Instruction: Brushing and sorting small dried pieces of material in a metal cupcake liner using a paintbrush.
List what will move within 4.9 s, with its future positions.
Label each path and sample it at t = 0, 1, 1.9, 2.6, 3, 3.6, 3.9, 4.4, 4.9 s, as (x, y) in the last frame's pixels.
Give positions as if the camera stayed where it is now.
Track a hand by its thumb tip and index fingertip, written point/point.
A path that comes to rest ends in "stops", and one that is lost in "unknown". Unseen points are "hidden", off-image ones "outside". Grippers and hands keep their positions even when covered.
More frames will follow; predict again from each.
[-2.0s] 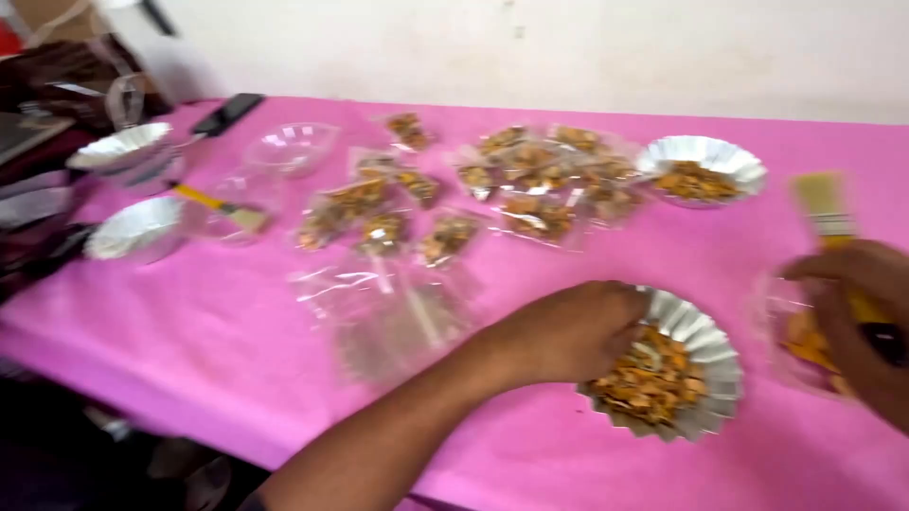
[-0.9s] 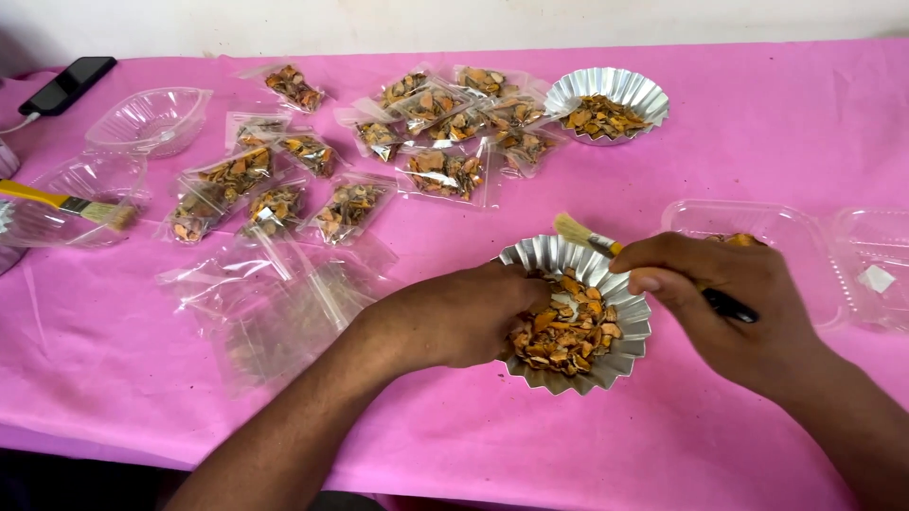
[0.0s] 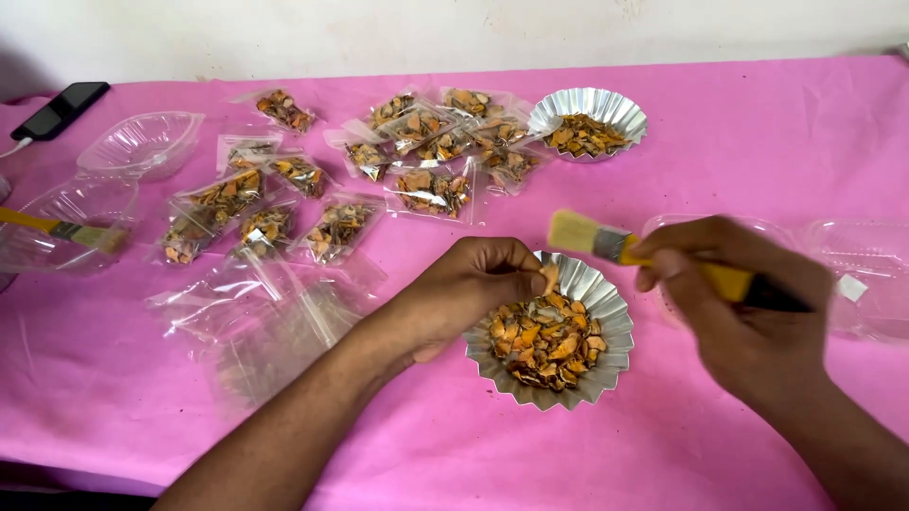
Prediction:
yellow-handled paintbrush: (668, 258) (634, 311) (656, 293) (789, 259) (628, 278) (656, 323) (655, 328) (648, 327) (640, 257)
dried orange slice: (548, 277) (542, 243) hidden hidden (579, 275) (540, 248) (537, 254) (542, 251) (594, 290)
left hand: (547, 282)/(544, 286) (536, 248)/(532, 266) (541, 262)/(525, 278) (681, 282)/(692, 273) (561, 274)/(593, 274) (535, 256)/(561, 241) (532, 254)/(558, 245) (542, 257)/(546, 285) (590, 295)/(622, 321)
right hand: (660, 250)/(637, 255) (639, 303)/(618, 324) (661, 289)/(628, 277) (750, 314)/(732, 308) (597, 294)/(605, 306) (665, 303)/(634, 286) (663, 312)/(627, 310) (643, 327)/(618, 308) (606, 293)/(600, 290)

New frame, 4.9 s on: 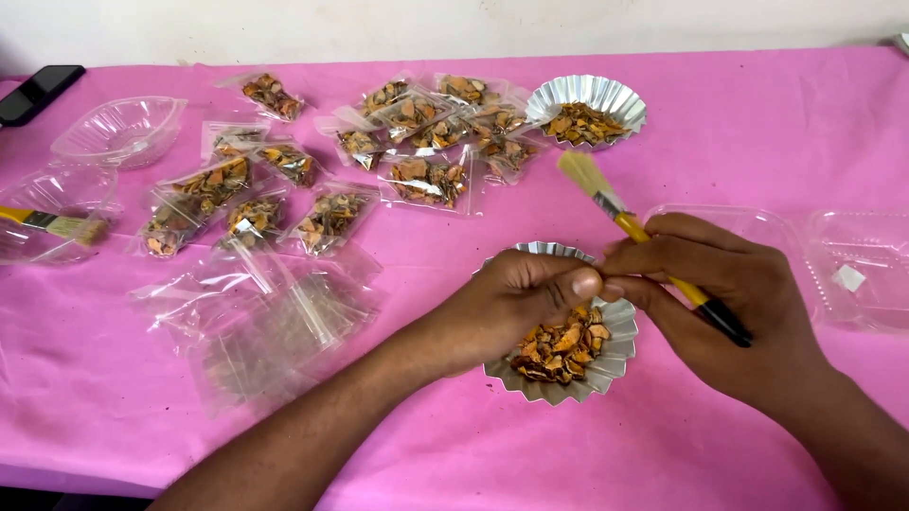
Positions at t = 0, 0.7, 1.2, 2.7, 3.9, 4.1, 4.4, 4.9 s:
yellow-handled paintbrush: (646, 241) (661, 236) (681, 299) (698, 324) (712, 255) (682, 299) (672, 304) (660, 309)
dried orange slice: (598, 275) hidden hidden (548, 246) (561, 268) (558, 264) (543, 247) (537, 241)
left hand: (595, 280)/(625, 308) (577, 285)/(581, 294) (538, 236)/(545, 239) (543, 239)/(544, 245) (542, 237)/(551, 262) (542, 230)/(553, 254) (535, 229)/(538, 255) (532, 223)/(537, 247)
right hand: (611, 278)/(605, 275) (617, 294)/(602, 254) (704, 278)/(669, 268) (691, 314)/(657, 324) (708, 279)/(693, 217) (682, 292)/(644, 273) (670, 294)/(640, 278) (661, 311)/(623, 292)

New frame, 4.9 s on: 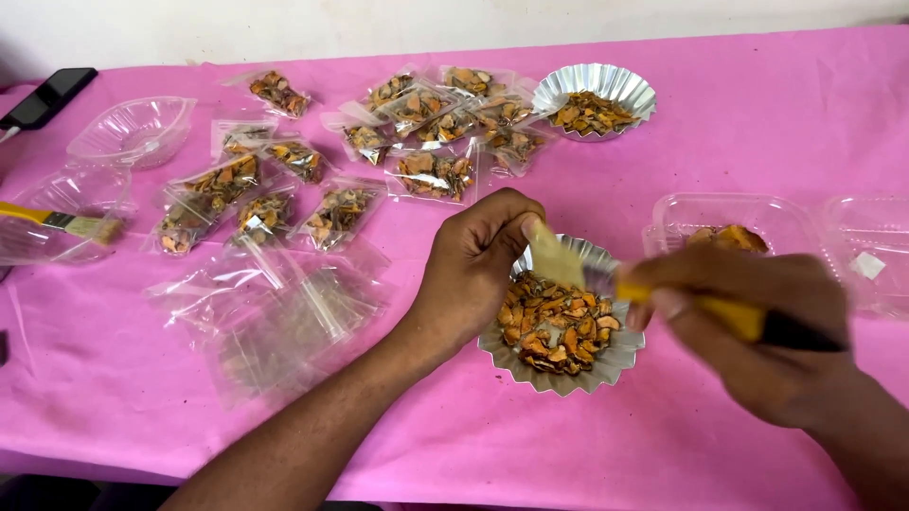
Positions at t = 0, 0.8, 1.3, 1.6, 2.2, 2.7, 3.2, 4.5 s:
yellow-handled paintbrush: (665, 297) (651, 225) (782, 173) (704, 197) (643, 240) (688, 309) (712, 254) (724, 204)
dried orange slice: (540, 231) (582, 251) hidden hidden hidden hidden hidden hidden
broad dried orange slice: hidden hidden hidden hidden (584, 285) (567, 259) (547, 239) (551, 239)
left hand: (534, 213)/(541, 237) (560, 237)/(562, 266) (499, 351)/(491, 360) (480, 333)/(484, 350) (568, 273)/(578, 285) (544, 252)/(547, 262) (536, 231)/(533, 252) (524, 237)/(530, 251)
right hand: (666, 299)/(627, 281) (605, 262)/(608, 256) (723, 210)/(753, 233) (663, 232)/(678, 252) (600, 285)/(603, 284) (721, 286)/(649, 285) (767, 282)/(712, 240) (785, 210)/(729, 186)

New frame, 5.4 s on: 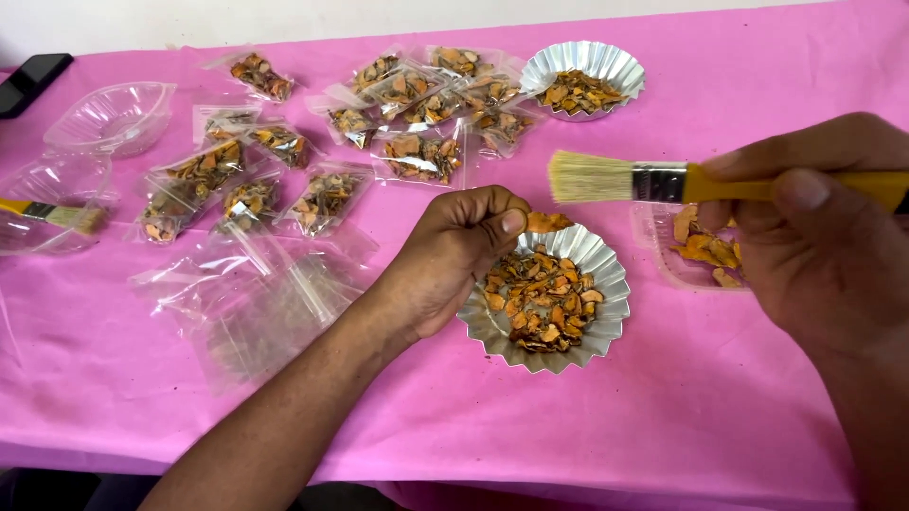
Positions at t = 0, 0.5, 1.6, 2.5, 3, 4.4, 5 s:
yellow-handled paintbrush: (724, 185) (634, 215) (655, 266) (684, 269) (680, 290) (588, 233) (590, 231)
broad dried orange slice: (547, 221) (574, 254) (529, 201) (537, 218) (537, 225) hidden hidden
left hand: (520, 219)/(523, 232) (552, 233)/(549, 252) (524, 203)/(507, 244) (530, 211)/(555, 231) (527, 209)/(553, 228) (519, 281)/(514, 296) (534, 312)/(541, 307)
right hand: (789, 185)/(726, 165) (606, 259)/(596, 241) (650, 263)/(638, 247) (691, 275)/(654, 270) (689, 296)/(651, 296) (580, 279)/(561, 268) (587, 275)/(562, 261)

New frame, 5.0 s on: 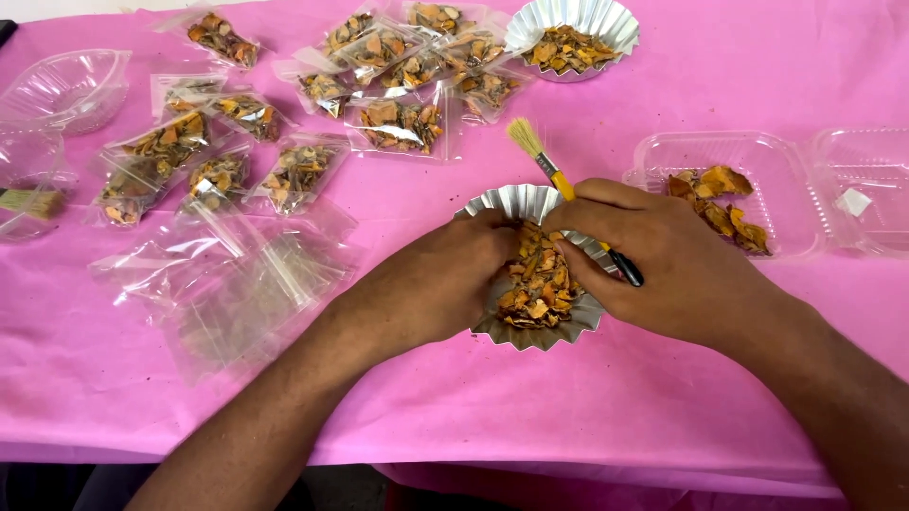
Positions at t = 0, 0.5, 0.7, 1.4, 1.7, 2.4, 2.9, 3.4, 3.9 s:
yellow-handled paintbrush: (571, 199) (709, 459) (663, 364) (571, 171) (581, 174) (581, 187) (580, 179) (700, 165) (667, 232)
long dried orange slice: hidden (527, 234) (519, 223) (545, 229) (545, 230) (523, 222) (537, 221) (520, 191) (502, 169)
left hand: (514, 287)/(522, 282) (515, 247)/(517, 250) (514, 233)/(530, 236) (538, 241)/(554, 238) (527, 216)/(549, 233) (528, 197)/(524, 225) (525, 212)/(559, 222) (510, 187)/(536, 193) (500, 182)/(526, 168)
right hand: (569, 247)/(542, 233) (611, 211)/(606, 167) unknown

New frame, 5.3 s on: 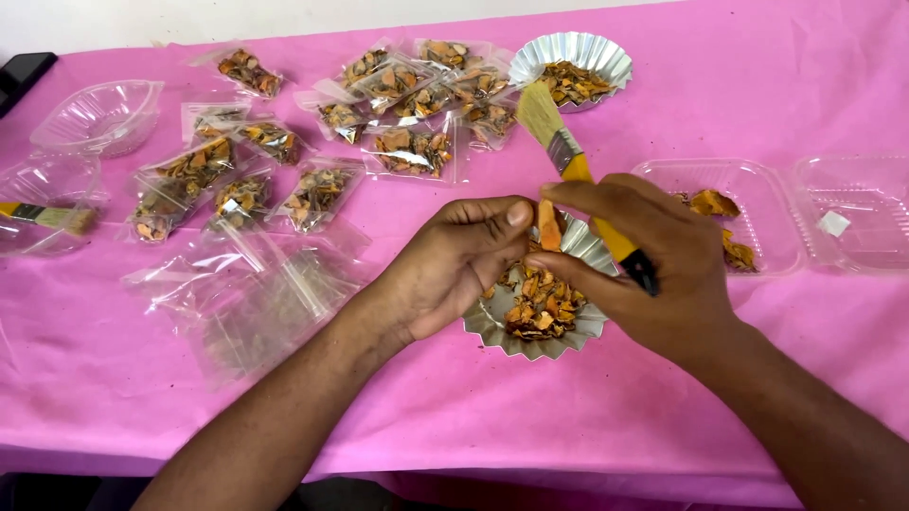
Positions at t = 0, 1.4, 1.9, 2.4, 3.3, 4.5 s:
yellow-handled paintbrush: (585, 185) hidden hidden hidden (762, 165) (600, 201)
long dried orange slice: (548, 224) hidden hidden (466, 185) hidden hidden

